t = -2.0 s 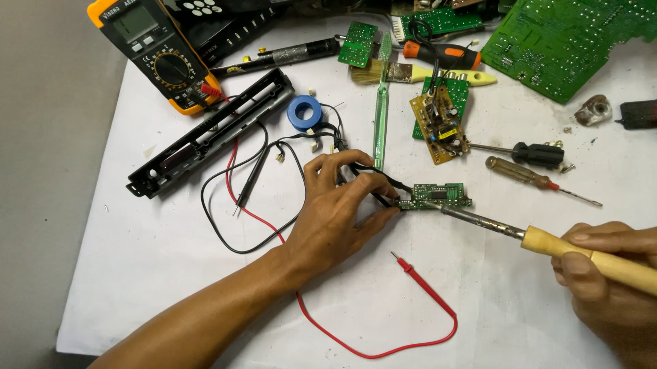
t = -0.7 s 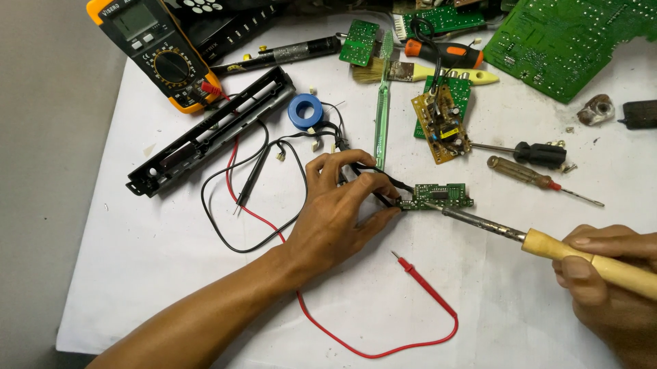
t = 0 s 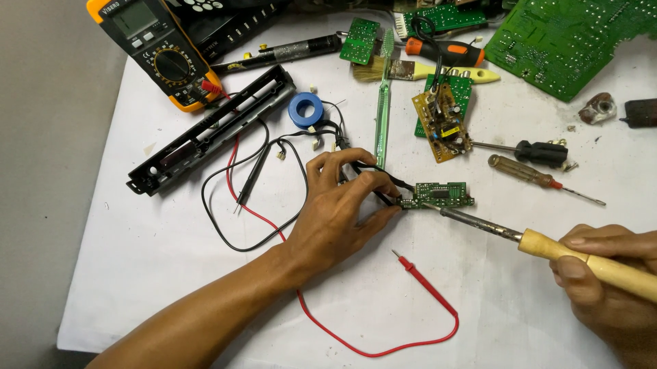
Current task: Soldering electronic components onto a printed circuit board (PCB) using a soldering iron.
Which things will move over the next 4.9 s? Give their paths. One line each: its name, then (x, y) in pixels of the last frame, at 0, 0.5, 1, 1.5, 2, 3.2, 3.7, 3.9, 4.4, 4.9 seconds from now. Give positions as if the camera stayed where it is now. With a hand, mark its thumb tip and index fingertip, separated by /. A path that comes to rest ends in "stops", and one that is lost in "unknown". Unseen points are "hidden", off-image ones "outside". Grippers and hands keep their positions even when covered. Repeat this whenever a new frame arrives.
soldering iron with wooden handle: (534, 243) (534, 243) (546, 240) (538, 239) (535, 239) (542, 241) (535, 241) (534, 241) (558, 242) (546, 239)
right hand: (562, 254)/(578, 249) (564, 255)/(580, 245) (586, 255)/(597, 244) (570, 246)/(581, 245) (571, 251)/(584, 240) (579, 256)/(593, 246) (563, 255)/(582, 243) (563, 250)/(572, 259) (609, 257)/(612, 243) (585, 252)/(595, 244)

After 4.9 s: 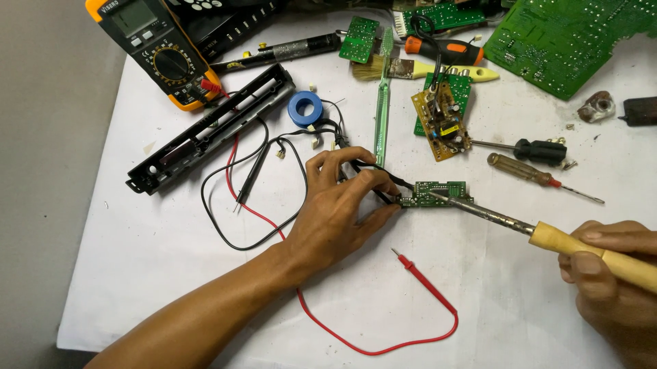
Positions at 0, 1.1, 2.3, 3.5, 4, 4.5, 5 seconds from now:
soldering iron with wooden handle: (545, 237) (598, 227) (542, 234) (541, 237) (521, 231) (516, 232) (514, 232)
small green circuit board with black cable: (439, 195) (440, 193) (439, 189) (423, 179) stops
left hand: (396, 204)/(390, 187) (396, 205)/(391, 186) (398, 199)/(391, 188) (410, 210)/(392, 197) (413, 218)/(392, 201) stops
right hand: (584, 250)/(594, 242) (654, 247)/(645, 237) (567, 249)/(580, 242) (570, 250)/(583, 241) (541, 237)/(550, 242) (536, 242)/(547, 239) (531, 243)/(541, 243)

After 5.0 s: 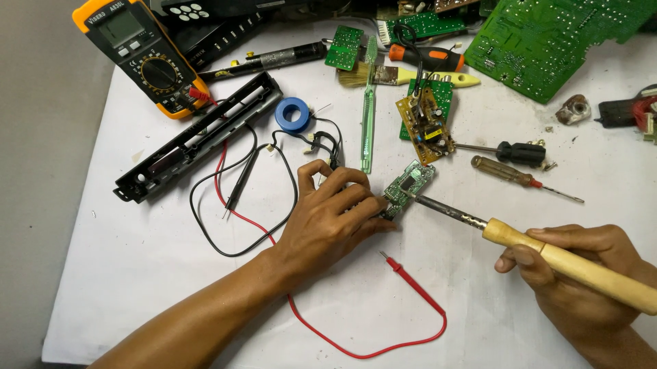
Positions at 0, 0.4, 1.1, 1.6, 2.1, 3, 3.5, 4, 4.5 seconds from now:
soldering iron with wooden handle: (499, 233) (499, 232) (500, 233) (502, 233) (501, 233) (506, 234) (501, 233) (501, 233) (517, 231)
left hand: (399, 220)/(380, 205) (400, 219)/(377, 207) (400, 220)/(380, 207) (398, 216)/(382, 203) (397, 218)/(382, 203) (389, 207)/(380, 195) (388, 207)/(381, 197) (389, 207)/(382, 197) (384, 202)/(380, 192)
right hand: (515, 243)/(525, 243) (517, 244)/(532, 240) (520, 243)/(531, 241) (521, 242)/(534, 245) (516, 241)/(536, 247) (521, 246)/(534, 244) (521, 245)/(536, 242) (518, 242)/(534, 250) (543, 244)/(562, 236)

